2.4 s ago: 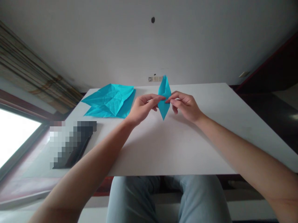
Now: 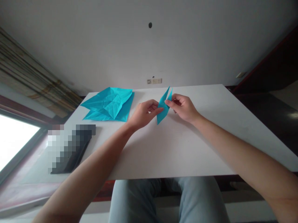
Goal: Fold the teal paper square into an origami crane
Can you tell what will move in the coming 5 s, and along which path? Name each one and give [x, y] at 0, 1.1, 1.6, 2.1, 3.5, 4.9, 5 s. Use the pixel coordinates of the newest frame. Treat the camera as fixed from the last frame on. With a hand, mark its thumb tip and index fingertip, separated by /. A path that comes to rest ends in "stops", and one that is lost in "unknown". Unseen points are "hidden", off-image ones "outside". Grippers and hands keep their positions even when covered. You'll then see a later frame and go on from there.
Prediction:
teal origami crane: [164, 107] [167, 113] [168, 112] [165, 111] [162, 110] [165, 105] [163, 108]
left hand: [167, 109]/[158, 111] [166, 116]/[159, 117] [168, 115]/[162, 116] [168, 108]/[159, 113] [165, 104]/[159, 107] [166, 107]/[161, 102] [167, 108]/[161, 101]
right hand: [163, 102]/[170, 106] [170, 93]/[172, 97] [164, 104]/[166, 107] [164, 102]/[166, 104] [170, 96]/[172, 93] [164, 107]/[166, 104] [165, 105]/[164, 105]

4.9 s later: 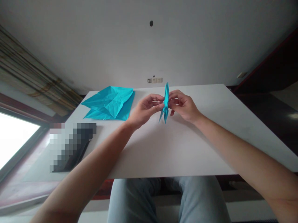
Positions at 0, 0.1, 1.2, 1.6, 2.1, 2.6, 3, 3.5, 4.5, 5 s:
teal origami crane: [166, 104] [164, 108] [162, 116] [161, 115] [162, 109] [161, 106] [173, 93] [208, 87] [208, 90] [208, 90]
left hand: [167, 107]/[162, 101] [168, 107]/[162, 101] [167, 106]/[156, 114] [164, 104]/[160, 111] [167, 108]/[158, 111] [167, 103]/[157, 105] [158, 96]/[153, 99] [159, 101]/[156, 104] [152, 105]/[155, 102] [130, 108]/[127, 107]
right hand: [165, 107]/[167, 103] [166, 105]/[165, 104] [167, 106]/[170, 101] [167, 101]/[172, 100] [172, 93]/[176, 92] [161, 108]/[165, 108] [175, 93]/[179, 96] [209, 85]/[212, 87] [215, 115]/[215, 114] unknown

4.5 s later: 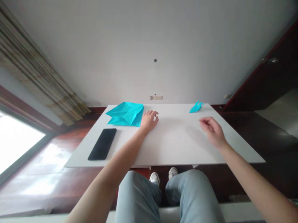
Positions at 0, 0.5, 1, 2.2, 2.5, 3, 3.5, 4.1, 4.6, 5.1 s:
creased teal paper square: [127, 112] [126, 110] [153, 120] [166, 130] [167, 105] [166, 112] [163, 112] [163, 108] [163, 112] [165, 111]
left hand: [157, 117]/[158, 115] [140, 119]/[136, 118] [152, 137]/[153, 127] [152, 134]/[151, 133] [149, 108]/[148, 110] [153, 109]/[149, 114] [150, 107]/[145, 106] [150, 108]/[149, 107] [158, 112]/[159, 111] [149, 104]/[148, 109]

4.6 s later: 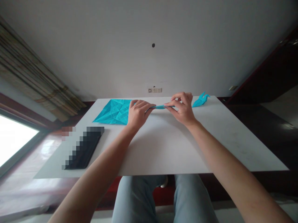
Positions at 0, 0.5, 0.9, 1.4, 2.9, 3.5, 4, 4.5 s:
creased teal paper square: [159, 107] [161, 106] [160, 118] [159, 119] [159, 121] [159, 121] [158, 123] [151, 127]
left hand: [154, 107]/[155, 106] [143, 98]/[142, 103] [158, 115]/[158, 106] [155, 118]/[150, 109] [160, 126]/[159, 113] [160, 125]/[158, 110] [162, 129]/[158, 114] [155, 117]/[153, 116]
right hand: [165, 105]/[165, 105] [176, 95]/[177, 97] [166, 108]/[167, 109] [164, 109]/[170, 111] [163, 117]/[161, 111] [173, 128]/[168, 110] [163, 128]/[164, 120] [162, 122]/[161, 116]

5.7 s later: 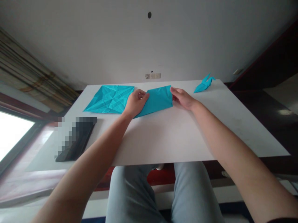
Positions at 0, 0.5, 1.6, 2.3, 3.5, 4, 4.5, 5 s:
creased teal paper square: [156, 101] [152, 105] [148, 98] [156, 94] [157, 96] [157, 95] [157, 94] [160, 97]
left hand: [150, 94]/[146, 97] [150, 93]/[146, 97] [141, 84]/[139, 92] [148, 82]/[143, 91] [150, 89]/[147, 94] [147, 87]/[145, 95] [147, 88]/[146, 94] [149, 90]/[149, 96]

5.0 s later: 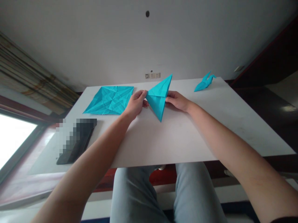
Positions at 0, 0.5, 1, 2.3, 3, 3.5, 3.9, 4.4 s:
creased teal paper square: [159, 97] [166, 98] [165, 98] [157, 105] [156, 96] [157, 85] [156, 92] [160, 107]
left hand: [149, 90]/[148, 96] [156, 94]/[157, 95] [155, 93]/[152, 99] [154, 90]/[152, 99] [158, 97]/[154, 97] [160, 98]/[155, 98] [157, 98]/[154, 101] [151, 102]/[151, 95]
right hand: [159, 100]/[157, 99] [159, 100]/[160, 98] [160, 100]/[160, 100] [160, 93]/[162, 98] [160, 90]/[165, 95] [160, 92]/[166, 96] [161, 91]/[168, 95] [161, 101]/[160, 93]

